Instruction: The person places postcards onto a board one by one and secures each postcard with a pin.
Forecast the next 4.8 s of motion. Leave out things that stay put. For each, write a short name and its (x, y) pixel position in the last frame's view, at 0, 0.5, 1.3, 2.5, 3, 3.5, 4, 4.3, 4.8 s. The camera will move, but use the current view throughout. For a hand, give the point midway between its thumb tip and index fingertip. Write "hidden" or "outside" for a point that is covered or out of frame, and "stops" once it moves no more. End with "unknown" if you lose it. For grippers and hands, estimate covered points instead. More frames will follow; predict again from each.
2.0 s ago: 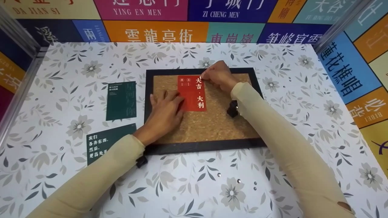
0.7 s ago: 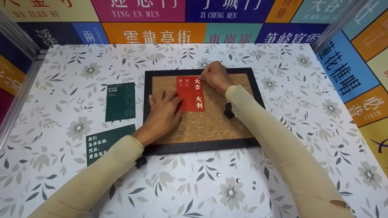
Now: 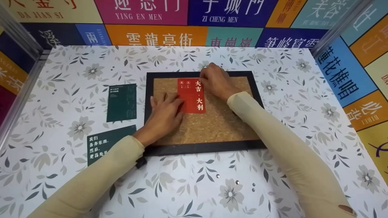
dark green postcard with bold white text: (112, 145) (112, 145) (112, 145) (112, 145) (112, 145) (114, 144) (114, 145) (110, 142) (102, 144)
left hand: (188, 103) (188, 103) (163, 114) (138, 133) (127, 139) (115, 143) (111, 143) (105, 141) (94, 136)

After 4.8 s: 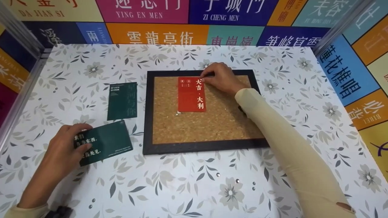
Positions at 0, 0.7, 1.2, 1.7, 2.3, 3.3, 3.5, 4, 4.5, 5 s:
dark green postcard with bold white text: (103, 142) (103, 137) (109, 133) (124, 127) (141, 125) (167, 121) (173, 121) (182, 121) (194, 122) (199, 124)
left hand: (95, 134) (93, 129) (98, 125) (114, 121) (132, 116) (159, 112) (164, 112) (174, 111) (187, 111) (193, 112)

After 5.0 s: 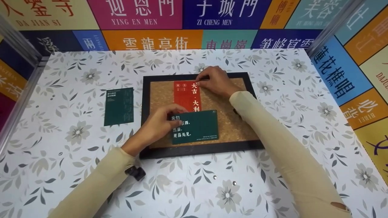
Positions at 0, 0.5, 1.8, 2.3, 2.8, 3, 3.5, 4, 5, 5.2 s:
dark green postcard with bold white text: (194, 127) (196, 128) (201, 130) stops
left hand: (188, 116) (191, 114) (193, 118) (193, 117) (194, 117) (193, 117) (192, 121) (194, 128) (192, 133) (192, 133)

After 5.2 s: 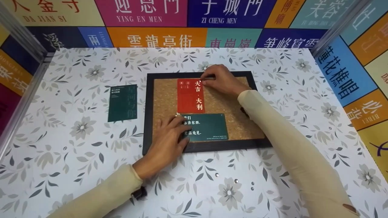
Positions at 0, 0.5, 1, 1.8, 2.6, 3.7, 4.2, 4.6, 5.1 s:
right hand: (205, 79) (215, 90) (217, 100) (216, 108) (218, 124) (220, 170) (223, 176) (223, 176) (224, 173)

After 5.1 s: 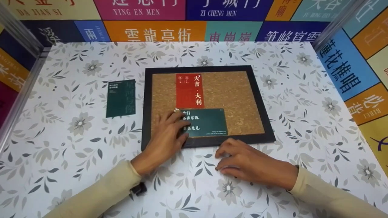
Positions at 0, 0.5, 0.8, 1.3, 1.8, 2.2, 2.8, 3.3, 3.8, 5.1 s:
silver thumbtack: (217, 169) (216, 168) (214, 169) (213, 166) (215, 159) (218, 146) (222, 128) (222, 123) (222, 120) (222, 110)
right hand: (223, 168) (221, 167) (218, 166) (217, 163) (219, 157) (222, 145) (225, 127) (226, 121) (226, 118) (227, 107)

